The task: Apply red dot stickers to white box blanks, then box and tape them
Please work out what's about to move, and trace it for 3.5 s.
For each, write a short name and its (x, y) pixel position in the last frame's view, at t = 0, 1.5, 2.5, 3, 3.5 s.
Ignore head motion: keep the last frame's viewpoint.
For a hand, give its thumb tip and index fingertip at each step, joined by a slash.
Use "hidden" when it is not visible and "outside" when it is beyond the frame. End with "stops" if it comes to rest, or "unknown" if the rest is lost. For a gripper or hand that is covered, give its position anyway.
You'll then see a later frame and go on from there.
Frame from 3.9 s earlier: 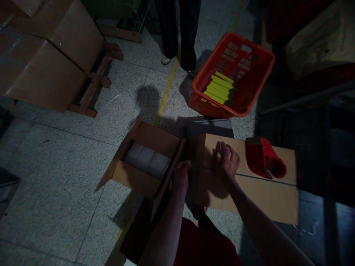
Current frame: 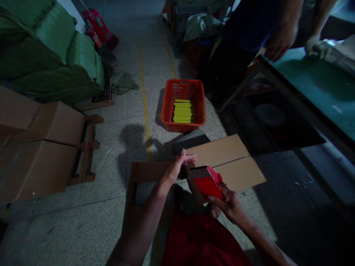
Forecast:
red tape dispenser: (209, 185) (202, 183) (196, 179) (193, 176) (193, 176)
left hand: (184, 151)/(197, 158) (192, 159)/(192, 161) (181, 143)/(182, 145) (181, 145)/(182, 146) (182, 151)/(181, 151)
right hand: (210, 196)/(208, 192) (204, 190)/(203, 195) (197, 183)/(199, 189) (194, 177)/(196, 185) (195, 177)/(195, 185)

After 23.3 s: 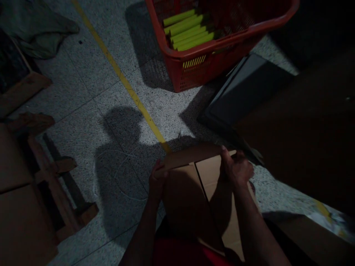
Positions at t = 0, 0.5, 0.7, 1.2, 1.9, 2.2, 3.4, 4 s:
smaller cardboard carton of white blanks: (206, 203) (216, 203) (214, 204) (200, 200) (214, 221) (218, 227) (215, 241) (207, 212)
left hand: (169, 171)/(164, 164) (179, 171)/(172, 166) (177, 172)/(171, 167) (162, 179)/(158, 175) (161, 179)/(154, 174) (169, 188)/(168, 176) (198, 207)/(200, 192) (255, 183)/(227, 166)
right hand: (224, 147)/(234, 153) (237, 148)/(245, 156) (235, 149)/(243, 155) (214, 145)/(223, 151) (215, 152)/(224, 155) (216, 161)/(230, 160) (221, 168)/(235, 173) (257, 208)/(253, 205)

